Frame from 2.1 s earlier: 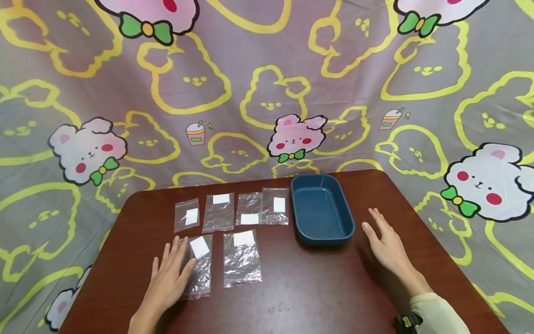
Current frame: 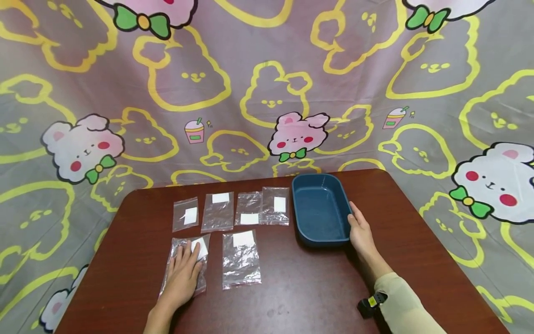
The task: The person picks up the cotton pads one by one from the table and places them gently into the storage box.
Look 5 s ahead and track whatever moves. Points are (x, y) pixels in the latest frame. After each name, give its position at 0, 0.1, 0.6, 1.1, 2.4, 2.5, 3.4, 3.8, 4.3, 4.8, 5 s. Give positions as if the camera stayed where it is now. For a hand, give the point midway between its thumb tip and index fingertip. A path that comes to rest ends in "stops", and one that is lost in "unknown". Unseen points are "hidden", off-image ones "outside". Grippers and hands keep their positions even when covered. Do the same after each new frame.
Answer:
clear bag with white cotton pad: (185, 265) (185, 265) (185, 265) hidden hidden (180, 256) (206, 243) (223, 239) (247, 232) (264, 225) (271, 223)

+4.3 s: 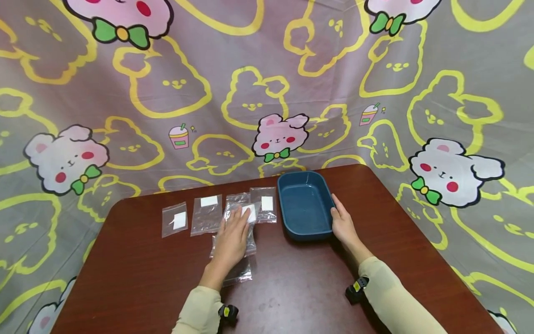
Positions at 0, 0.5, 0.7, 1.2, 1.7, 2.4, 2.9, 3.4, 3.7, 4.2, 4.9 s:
clear bag with white cotton pad: (235, 231) (251, 223) (257, 221) (273, 214) (291, 204) (305, 200) (309, 200) (312, 206) (307, 211) stops
left hand: (248, 217) (264, 209) (269, 207) (286, 201) (304, 194) (318, 191) (321, 189) (320, 189) (314, 191) (299, 195) (266, 213)

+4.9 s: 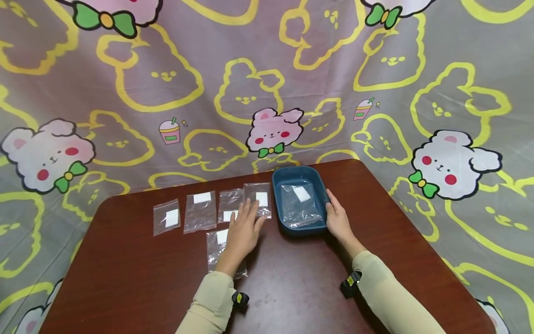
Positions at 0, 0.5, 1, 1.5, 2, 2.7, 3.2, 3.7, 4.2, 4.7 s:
clear bag with white cotton pad: (225, 254) (225, 254) (225, 252) (226, 251) (225, 250) (224, 249) (224, 250) (225, 250) (222, 243) (212, 228)
left hand: (261, 209) (240, 225) (236, 233) (237, 235) (236, 235) (233, 234) (232, 234) (232, 234) (230, 226) (222, 211)

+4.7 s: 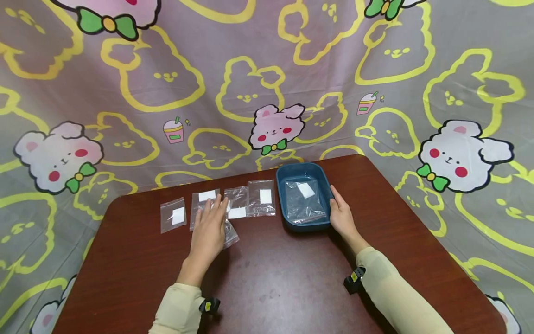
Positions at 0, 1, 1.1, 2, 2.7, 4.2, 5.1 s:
clear bag with white cotton pad: (216, 225) (214, 221) (214, 221) (234, 215) (258, 205) (298, 189) (304, 192)

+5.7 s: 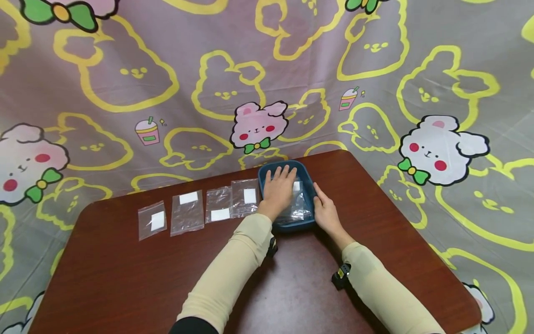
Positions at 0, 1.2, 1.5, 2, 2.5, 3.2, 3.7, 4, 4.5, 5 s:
small clear bag with white cotton pad: (152, 220) (152, 220) (152, 220) (152, 220) (151, 219) (150, 219) (150, 219) (149, 219) (146, 215) (138, 202)
left hand: (294, 176) (196, 188) (176, 196) (157, 208) unknown

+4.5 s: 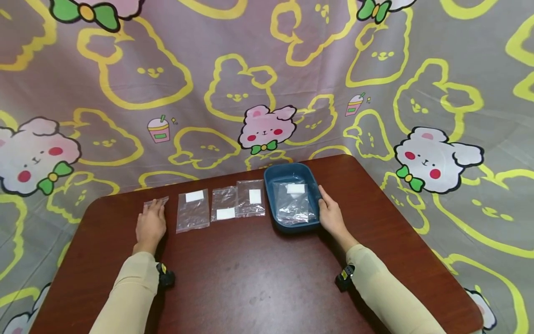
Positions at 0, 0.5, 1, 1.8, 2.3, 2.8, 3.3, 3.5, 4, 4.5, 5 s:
small clear bag with white cotton pad: (154, 212) (149, 198) (145, 188) (159, 184) (197, 180) (232, 178) (269, 174) (280, 175) (295, 175) (297, 176) (300, 178)
left hand: (160, 203) (156, 189) (154, 178) (168, 175) (206, 172) (242, 172) (280, 170) (290, 170) (305, 170) unknown

